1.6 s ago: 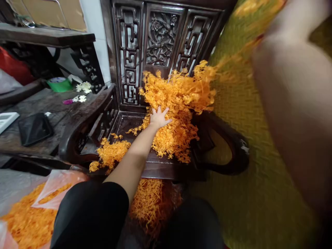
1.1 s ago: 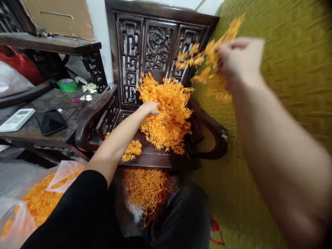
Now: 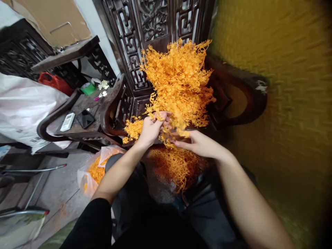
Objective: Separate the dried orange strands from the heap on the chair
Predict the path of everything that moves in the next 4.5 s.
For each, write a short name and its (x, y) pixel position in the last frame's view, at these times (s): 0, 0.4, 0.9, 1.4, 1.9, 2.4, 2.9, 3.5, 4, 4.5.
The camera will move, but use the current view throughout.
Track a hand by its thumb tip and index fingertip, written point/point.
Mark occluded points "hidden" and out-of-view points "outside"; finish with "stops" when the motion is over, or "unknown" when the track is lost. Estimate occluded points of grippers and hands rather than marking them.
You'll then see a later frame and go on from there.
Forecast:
dried orange branching sprig: (170, 127) (169, 136) (163, 139) (161, 139) (159, 142) (159, 143) (155, 149) (158, 145) (157, 152) (158, 138)
left hand: (170, 114)/(173, 114) (171, 141)/(170, 150) (156, 145)/(157, 150) (155, 143)/(156, 144) (150, 147)/(150, 154) (156, 149)/(149, 155) (157, 153)/(149, 160) (162, 147)/(159, 155) (155, 124)/(162, 128) (150, 123)/(155, 122)
right hand: (176, 144)/(174, 142) (183, 123)/(177, 115) (180, 124)/(183, 124) (167, 135)/(172, 138) (178, 124)/(177, 123) (176, 116)/(178, 126) (159, 146)/(157, 133) (164, 138)/(163, 141) (187, 126)/(188, 126) (185, 123)/(184, 124)

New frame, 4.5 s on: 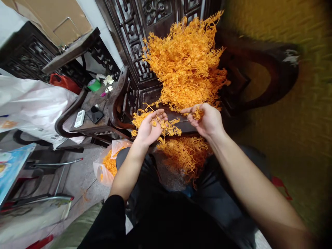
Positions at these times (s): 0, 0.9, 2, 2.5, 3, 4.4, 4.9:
dried orange branching sprig: (166, 127) (168, 123) (163, 131) (165, 127) (154, 124) (169, 125) (167, 122)
left hand: (157, 112)/(162, 111) (162, 109)/(170, 108) (174, 123)/(170, 125) (174, 120)/(168, 122) (161, 114)/(157, 115) (169, 119)/(153, 119) (160, 119)/(164, 124)
right hand: (194, 109)/(194, 110) (160, 124)/(165, 120) (175, 123)/(176, 124) (179, 120)/(178, 122) (194, 110)/(189, 106) (174, 119)/(175, 112) (187, 103)/(177, 110)

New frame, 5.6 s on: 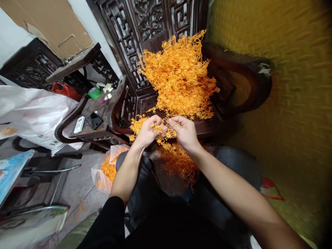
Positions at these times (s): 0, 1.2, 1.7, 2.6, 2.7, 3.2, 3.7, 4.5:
dried orange branching sprig: (163, 133) (157, 130) (150, 125) (162, 137) (163, 133) (164, 134) (164, 131) (155, 129)
left hand: (171, 129)/(157, 126) (158, 120)/(156, 117) (152, 116)/(147, 112) (169, 128)/(164, 117) (171, 131)/(166, 118) (163, 119)/(163, 117) (162, 114)/(165, 114) (151, 117)/(147, 117)
right hand: (167, 120)/(167, 124) (169, 118)/(170, 126) (166, 123)/(163, 122) (170, 121)/(165, 116) (162, 128)/(161, 127) (197, 106)/(197, 111) (162, 124)/(163, 128) (182, 116)/(190, 117)

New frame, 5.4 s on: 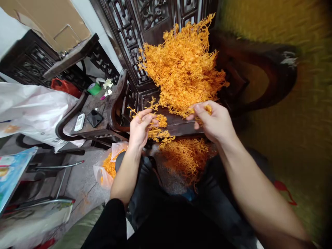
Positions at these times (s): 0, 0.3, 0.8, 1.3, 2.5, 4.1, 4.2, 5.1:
dried orange branching sprig: (157, 130) (164, 124) (167, 130) (164, 132) (148, 141) (157, 141) (157, 139) (157, 134)
left hand: (150, 115)/(149, 112) (157, 125)/(164, 109) (167, 129)/(162, 110) (168, 130)/(164, 126) (158, 123)/(159, 117) (169, 123)/(167, 131) (166, 123)/(164, 128) (164, 116)/(164, 123)
right hand: (194, 105)/(196, 111) (183, 114)/(177, 114) (172, 123)/(176, 130) (167, 122)/(171, 126) (175, 112)/(171, 129) (168, 128)/(170, 131) (169, 128)/(174, 133) (173, 111)/(175, 117)

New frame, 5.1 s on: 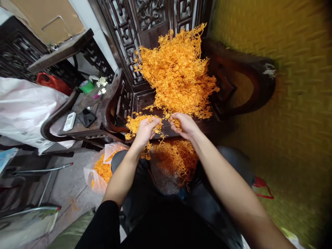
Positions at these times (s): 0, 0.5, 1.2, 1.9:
left hand: (161, 118)/(160, 124) (160, 120)/(159, 126) (165, 119)/(164, 124) (154, 109)/(157, 113)
right hand: (169, 113)/(171, 119) (190, 105)/(191, 109) (188, 109)/(196, 111) (178, 116)/(176, 117)

